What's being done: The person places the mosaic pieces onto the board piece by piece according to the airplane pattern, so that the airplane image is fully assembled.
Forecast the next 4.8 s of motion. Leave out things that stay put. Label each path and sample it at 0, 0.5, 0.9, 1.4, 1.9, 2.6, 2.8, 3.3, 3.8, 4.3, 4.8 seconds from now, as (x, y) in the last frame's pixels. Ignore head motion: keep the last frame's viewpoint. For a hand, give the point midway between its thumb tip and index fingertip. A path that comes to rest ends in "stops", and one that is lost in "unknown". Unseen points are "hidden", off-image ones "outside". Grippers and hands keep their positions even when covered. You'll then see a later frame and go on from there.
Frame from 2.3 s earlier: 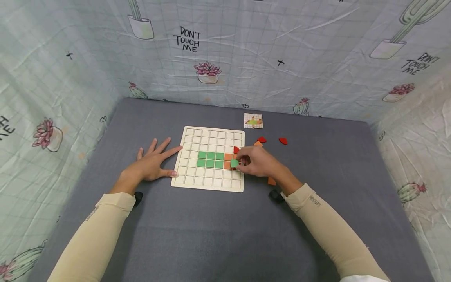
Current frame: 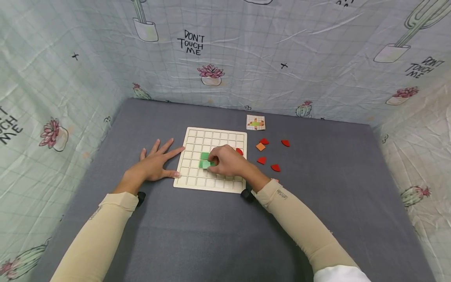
green square tile: (206, 164) (202, 163) (199, 161) (195, 162) stops
right hand: (207, 167) (202, 165) (199, 163) (195, 163) (195, 164) (195, 164) (195, 164) (193, 164) (206, 156) (234, 148) (257, 144)

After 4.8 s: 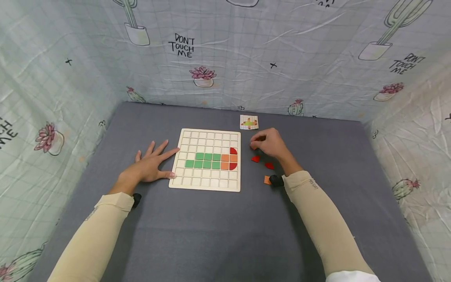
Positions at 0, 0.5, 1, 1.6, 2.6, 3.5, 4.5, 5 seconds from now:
red quarter-circle tile: (278, 141) (278, 141) (279, 141) (278, 142) (276, 142) (270, 143) (244, 147) (232, 149)
right hand: (250, 143) (269, 140) (280, 140) (278, 143) (278, 139) (271, 145) (244, 150) (232, 152)

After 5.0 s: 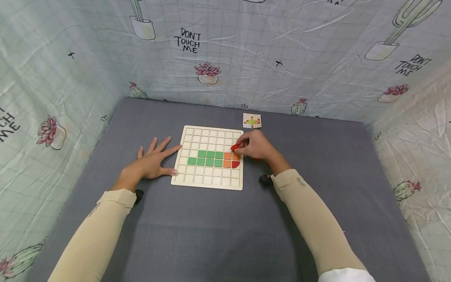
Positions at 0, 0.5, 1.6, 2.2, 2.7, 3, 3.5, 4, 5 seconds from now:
red quarter-circle tile: (235, 146) (224, 148) (207, 149) (201, 151) (197, 152) (195, 153) stops
right hand: (235, 150) (223, 151) (206, 153) (200, 154) (196, 155) (194, 155) (192, 154) (192, 153) (232, 151)

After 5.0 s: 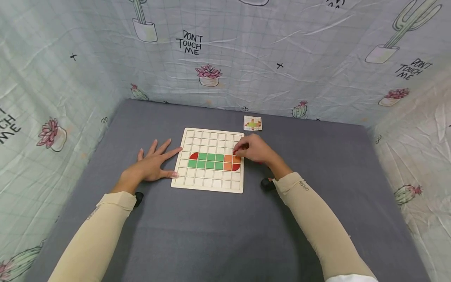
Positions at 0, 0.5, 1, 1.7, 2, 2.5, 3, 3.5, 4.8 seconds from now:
red quarter-circle tile: (259, 160) (259, 160) (258, 160) (249, 159) (239, 159) (221, 160) (204, 161) (195, 162) (183, 162)
right hand: (233, 153) (260, 161) (260, 162) (249, 161) (239, 162) (223, 162) (205, 163) (196, 163) (184, 162)

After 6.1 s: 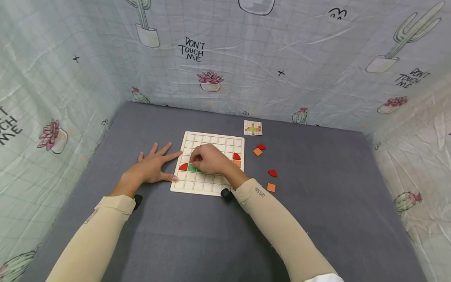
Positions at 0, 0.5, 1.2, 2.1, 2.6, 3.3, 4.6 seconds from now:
orange square tile: (258, 152) (258, 152) (258, 152) (255, 152) (244, 153) (230, 152) (215, 152)
right hand: (190, 164) (228, 152) (258, 152) (255, 154) (243, 155) (230, 155) (214, 154)

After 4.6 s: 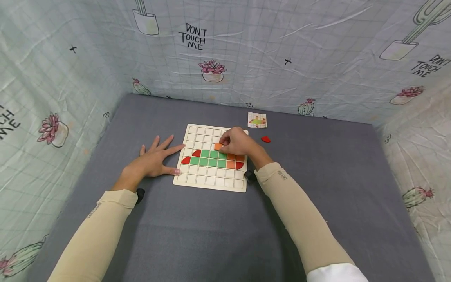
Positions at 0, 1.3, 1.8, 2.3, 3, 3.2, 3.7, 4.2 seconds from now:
right hand: (218, 149) (215, 149) (214, 148) (213, 147) (248, 137) (260, 136) (265, 140) (265, 139)

